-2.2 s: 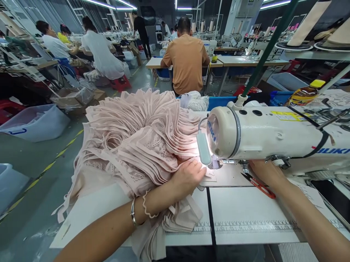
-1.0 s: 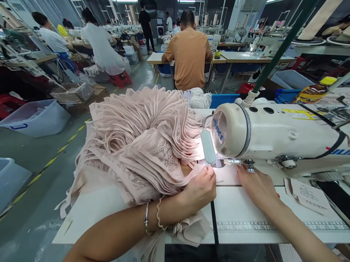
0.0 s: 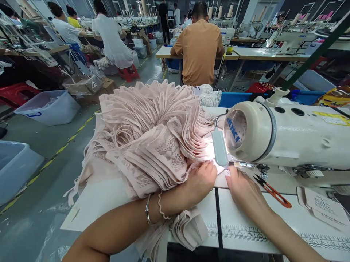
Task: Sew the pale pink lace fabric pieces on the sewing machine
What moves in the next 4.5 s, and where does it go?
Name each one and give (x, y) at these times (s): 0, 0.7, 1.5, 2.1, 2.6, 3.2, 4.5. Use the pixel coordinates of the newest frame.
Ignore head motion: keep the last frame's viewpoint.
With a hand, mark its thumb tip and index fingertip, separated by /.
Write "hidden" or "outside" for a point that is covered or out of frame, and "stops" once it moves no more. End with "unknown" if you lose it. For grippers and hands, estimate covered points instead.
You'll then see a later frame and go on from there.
pale pink lace fabric piece: (207, 164) (205, 170) (207, 169) (205, 170) (205, 168) (204, 167) (196, 161)
small plain pink fabric panel: (221, 179) (226, 179) (227, 179) (227, 180) (229, 180) (227, 181) (223, 180)
left hand: (210, 171)/(212, 174) (216, 185)/(225, 176) (220, 185)/(226, 178) (222, 183)/(224, 181) (221, 181)/(226, 174) (220, 177)/(224, 172) (214, 169)/(215, 172)
right hand: (231, 175)/(229, 176) (231, 173)/(232, 179) (232, 181)/(225, 172) (236, 176)/(223, 169) (239, 176)/(223, 166) (241, 176)/(222, 167) (236, 174)/(221, 166)

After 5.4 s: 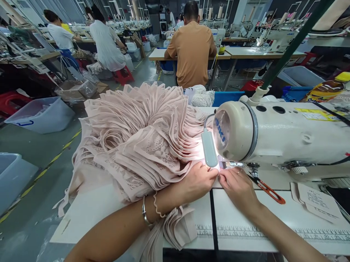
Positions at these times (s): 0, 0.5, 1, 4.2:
pale pink lace fabric piece: (194, 163) (194, 163) (191, 162) (193, 154)
left hand: (211, 172)/(209, 180) (211, 171)/(209, 177) (210, 172)/(210, 176) (203, 160)/(209, 162)
right hand: (224, 173)/(221, 178) (227, 174)/(220, 175) (231, 176)/(218, 176) (234, 175)/(217, 166)

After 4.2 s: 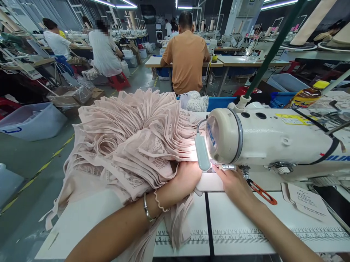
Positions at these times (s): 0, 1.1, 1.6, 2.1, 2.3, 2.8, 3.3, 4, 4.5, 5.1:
pale pink lace fabric piece: hidden hidden hidden (187, 169) (185, 167) (190, 176) (194, 174) (192, 174) stops
small plain pink fabric panel: hidden hidden hidden hidden (227, 181) (219, 182) (214, 181) (216, 183) (215, 182) (220, 184)
left hand: (198, 164)/(204, 166) (199, 176)/(201, 182) (196, 177)/(202, 177) (203, 181)/(208, 178) (202, 178)/(206, 175) (205, 185)/(210, 178) (206, 181)/(212, 177) (208, 188)/(214, 177) (205, 181)/(208, 181) (210, 187)/(214, 181)
right hand: (229, 178)/(212, 169) (223, 176)/(211, 166) (218, 172)/(213, 173) (253, 159)/(249, 162) (243, 178)/(232, 176) (227, 176)/(224, 179) (219, 177)/(218, 179) (219, 178)/(219, 183) (213, 181)/(212, 172) (224, 175)/(212, 169)

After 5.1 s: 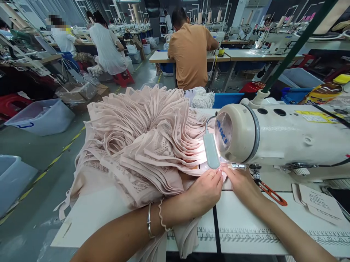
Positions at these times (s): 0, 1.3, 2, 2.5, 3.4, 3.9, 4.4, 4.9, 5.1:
pale pink lace fabric piece: (196, 172) (194, 169) (191, 166) (189, 167) (192, 168) (191, 168) (191, 164) (192, 161) (192, 160)
small plain pink fabric panel: (226, 183) (224, 182) (221, 182) (219, 182) (220, 183) (220, 183) (218, 182) stops
left hand: (216, 185)/(220, 179) (216, 177)/(220, 172) (207, 174)/(212, 177) (211, 169)/(215, 171) (212, 176)/(211, 181) (211, 176)/(211, 182) (206, 176)/(212, 178) (213, 170)/(216, 174) (213, 167)/(214, 171)
right hand: (230, 174)/(218, 167) (233, 174)/(216, 163) (232, 172)/(218, 167) (234, 176)/(218, 166) (227, 175)/(223, 178) (231, 183)/(220, 178) (231, 179)/(220, 178) (231, 177)/(218, 172) (230, 176)/(218, 170)

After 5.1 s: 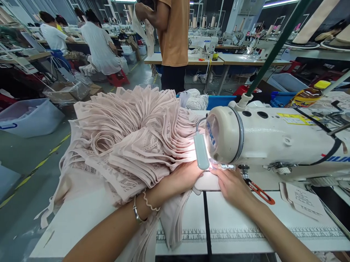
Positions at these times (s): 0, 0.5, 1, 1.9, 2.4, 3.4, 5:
pale pink lace fabric piece: (185, 161) (186, 158) (186, 155) (186, 152) (186, 151) (185, 154) hidden
left hand: (205, 167)/(206, 172) (206, 172)/(204, 168) (202, 169)/(200, 173) (204, 168)/(206, 168) (205, 169)/(205, 167) (195, 177)/(197, 184) (197, 192)/(197, 187)
right hand: (222, 177)/(211, 171) (223, 177)/(209, 167) (222, 170)/(213, 165) (225, 176)/(211, 165) (227, 177)/(211, 164) (211, 181)/(206, 182) unknown

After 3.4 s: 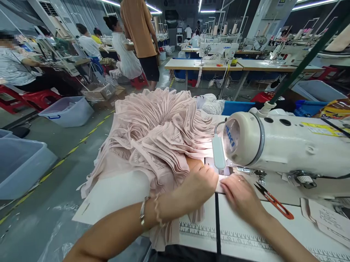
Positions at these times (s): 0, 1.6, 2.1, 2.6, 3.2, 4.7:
pale pink lace fabric piece: hidden (207, 187) (205, 201) (200, 170) (200, 169) (203, 174)
left hand: (209, 177)/(209, 184) (209, 192)/(209, 188) (206, 199)/(208, 198) (207, 186)/(211, 180) (211, 181)/(213, 177) (217, 186)/(222, 179)

